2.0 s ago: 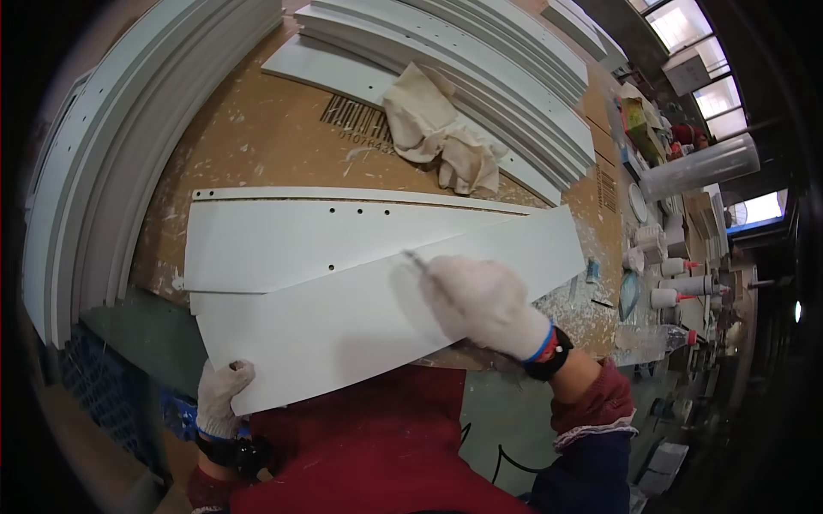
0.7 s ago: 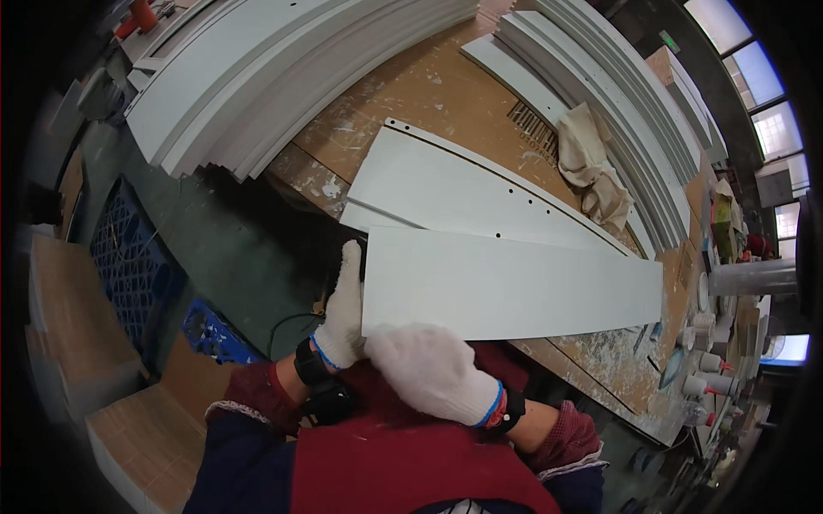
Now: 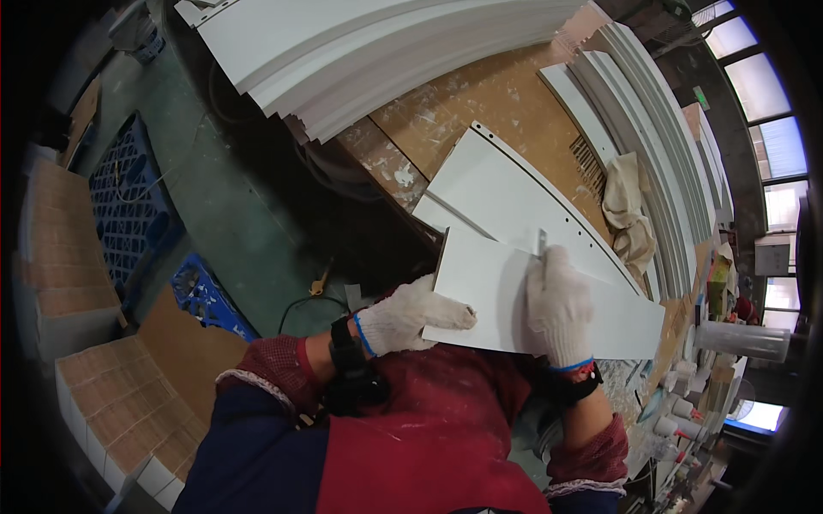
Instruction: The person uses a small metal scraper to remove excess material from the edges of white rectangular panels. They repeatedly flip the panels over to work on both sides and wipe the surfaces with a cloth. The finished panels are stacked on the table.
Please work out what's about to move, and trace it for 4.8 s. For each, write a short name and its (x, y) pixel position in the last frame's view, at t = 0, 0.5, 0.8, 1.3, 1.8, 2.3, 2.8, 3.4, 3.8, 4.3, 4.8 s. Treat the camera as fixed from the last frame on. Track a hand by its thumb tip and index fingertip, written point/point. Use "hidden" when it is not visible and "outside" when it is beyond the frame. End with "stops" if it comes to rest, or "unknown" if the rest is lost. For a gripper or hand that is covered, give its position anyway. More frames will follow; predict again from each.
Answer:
white panel with groove and holes: (531, 296) (577, 306) (572, 304) (548, 303) (560, 310) (559, 307) (558, 311) (573, 311) (566, 311) (561, 311) (588, 322)
small metal scraper blade: (541, 245) (502, 235) (472, 221) (584, 270) (569, 298) (552, 324) (539, 348) (551, 329) (622, 330) (630, 323) (680, 359)
left hand: (439, 340)/(472, 311) (461, 344)/(481, 325) (476, 338)/(495, 294) (471, 277)/(504, 279) (436, 231)/(500, 260) (428, 235)/(487, 257) (420, 247)/(453, 254) (446, 290)/(473, 279) (431, 284)/(461, 279) (420, 271)/(469, 275) (450, 293)/(483, 281)
right hand: (535, 260)/(545, 268) (498, 256)/(510, 254) (470, 251)/(480, 246) (582, 288)/(584, 288) (415, 389)/(417, 382) (547, 341)/(552, 340) (540, 370)/(541, 361) (553, 350)/(552, 345) (619, 346)/(620, 343) (628, 339)/(630, 335) (675, 361)/(672, 362)

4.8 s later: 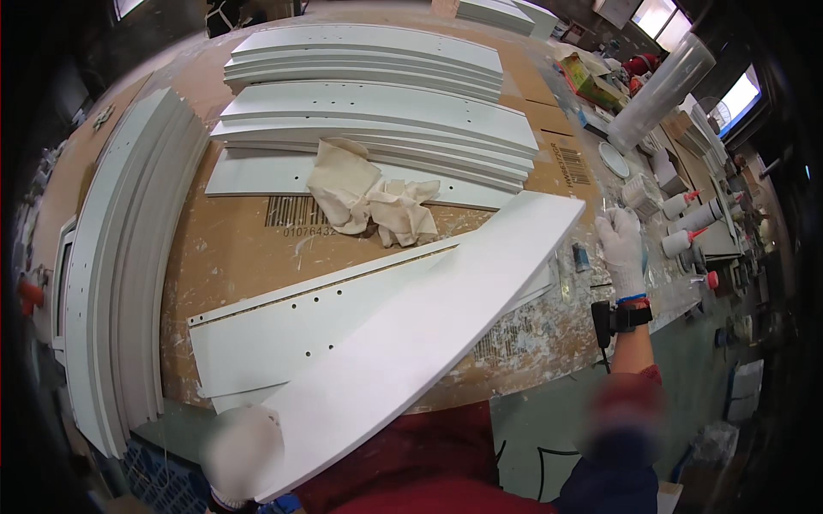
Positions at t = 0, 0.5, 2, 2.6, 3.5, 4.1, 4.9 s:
white panel with groove and holes: (431, 328) (382, 321) (385, 357) (396, 357) (83, 272) (78, 281) (78, 281)
small metal scraper blade: (603, 209) (568, 258) (348, 343) (428, 415) (423, 394) (457, 316) (564, 246)
left hand: (272, 443)/(268, 428) (229, 442)/(231, 423) (225, 434)/(272, 407) (298, 470)/(295, 423) unknown
right hand: (599, 218)/(599, 220) (567, 270)/(566, 267) (371, 361)/(369, 360) (442, 428)/(444, 420) (440, 405)/(448, 399) (464, 336)/(465, 331) (549, 256)/(557, 251)

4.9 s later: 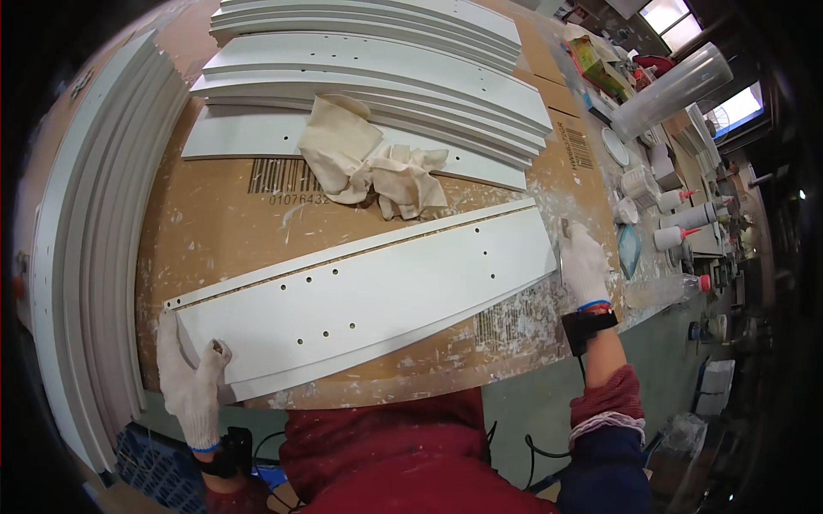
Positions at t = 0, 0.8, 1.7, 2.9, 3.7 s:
white panel with groove and holes: (330, 296) (342, 314) (372, 341) (419, 325) (419, 319)
small metal scraper blade: (564, 230) (542, 223) (319, 336) hidden (233, 426)
right hand: (548, 238)/(556, 234) (543, 236)/(550, 231) (356, 348)/(351, 336) (289, 423)/(281, 412) (261, 432)/(257, 420)

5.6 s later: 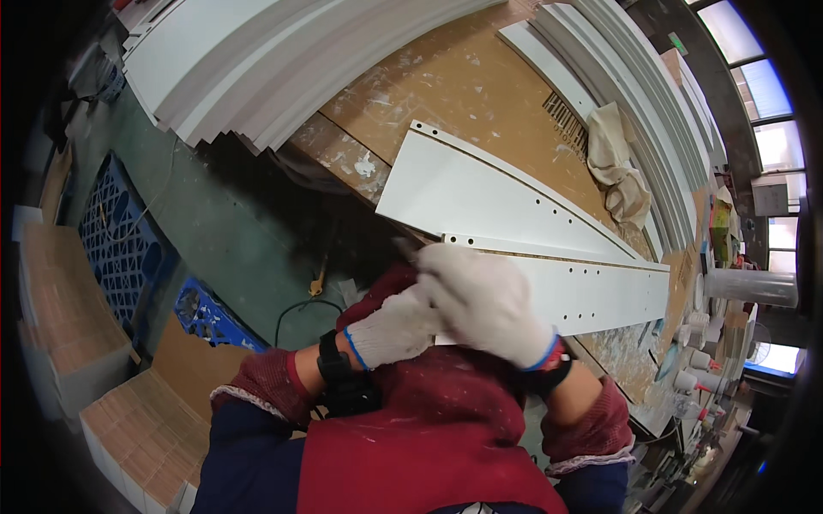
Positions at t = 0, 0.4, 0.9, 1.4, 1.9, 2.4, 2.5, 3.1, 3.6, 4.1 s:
white panel with groove and holes: (563, 290) (569, 295) (574, 293) (574, 291) (506, 272) (491, 275) (484, 276) (480, 280) (532, 268) (627, 229)
small metal scraper blade: (405, 249) (609, 306) (607, 308) (606, 311) (620, 337) (588, 280) (625, 280) (645, 323) stops
left hand: (451, 335)/(473, 305) (446, 256)/(484, 256) (428, 245)/(469, 262) (468, 302)/(476, 290) (366, 282)/(376, 274) (339, 271)/(345, 276) (331, 277)/(331, 270) (311, 288)/(317, 280) (360, 293)/(374, 283) (540, 261)/(542, 267)
right hand: (440, 282)/(439, 268) (602, 318)/(604, 318) (422, 351)/(422, 346) (600, 327)/(598, 327) (619, 348)/(619, 349) (592, 300)/(591, 296) (628, 296)/(628, 291) (672, 312)/(672, 318) (661, 321)/(664, 323) (661, 325)/(662, 314)

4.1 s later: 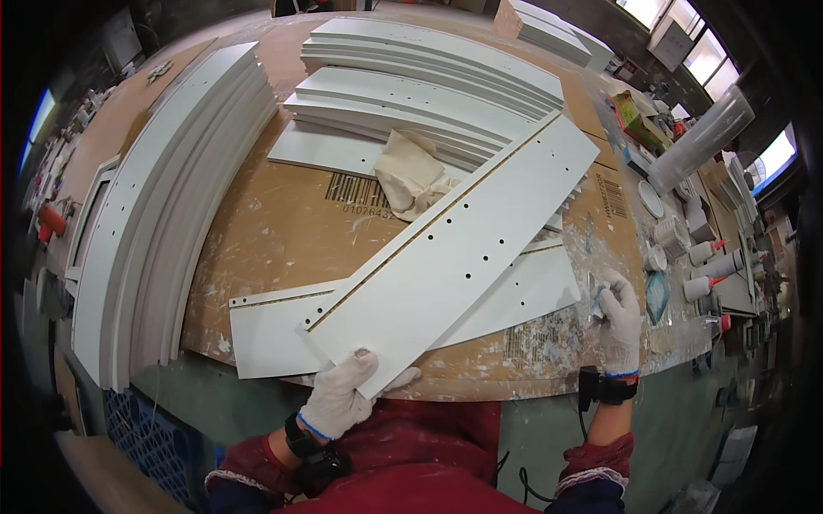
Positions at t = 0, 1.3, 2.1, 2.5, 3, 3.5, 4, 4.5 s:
white panel with groove and holes: (463, 251) (496, 268) (540, 280) (514, 208) (475, 190) (469, 198) (472, 203) (479, 202)
small blue putty spatula: (598, 303) (527, 347) (600, 362) (653, 318) (670, 251) (660, 252) (672, 256) (682, 259)
left hand: (366, 350)/(391, 345) (393, 430)/(400, 428) (500, 390)/(498, 378) (485, 343)/(483, 336) (478, 312)/(475, 304) (475, 316)/(469, 309) (480, 311)/(473, 309) (481, 310)/(473, 308)
right hand: (603, 291)/(601, 276) (540, 335)/(520, 309) (608, 356)/(600, 331) (654, 320)/(657, 311) (669, 252)/(674, 251) (656, 257)/(662, 251) (668, 253)/(671, 253) (678, 259)/(685, 257)

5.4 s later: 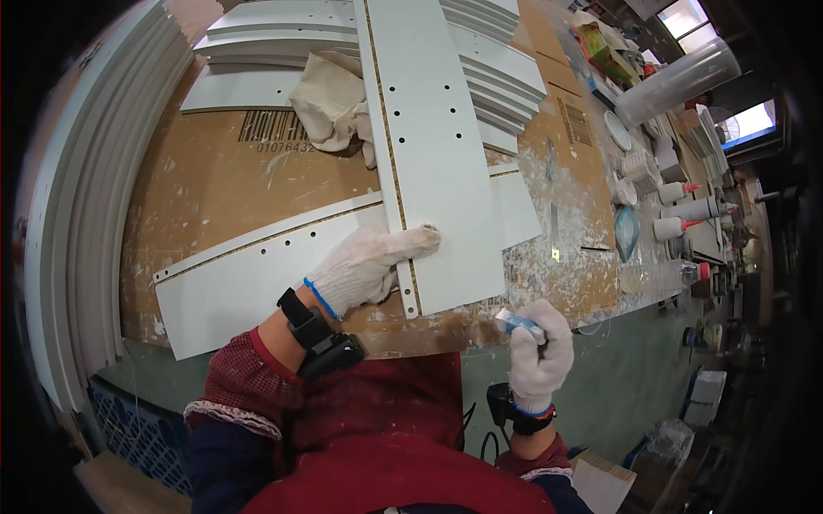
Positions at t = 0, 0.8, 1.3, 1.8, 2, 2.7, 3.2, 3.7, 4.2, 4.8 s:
small blue putty spatula: (517, 323) (481, 321) (488, 319) (428, 334) (434, 336) (436, 332) (440, 333) (429, 336) (422, 340) (514, 323)
right hand: (519, 328)/(531, 311) (468, 327)/(493, 307) (476, 323)/(497, 303) (419, 341)/(432, 313) (423, 346)/(435, 317) (427, 337)/(440, 309) (429, 338)/(442, 314) (419, 343)/(427, 319) (417, 339)/(421, 316) (507, 327)/(525, 308)

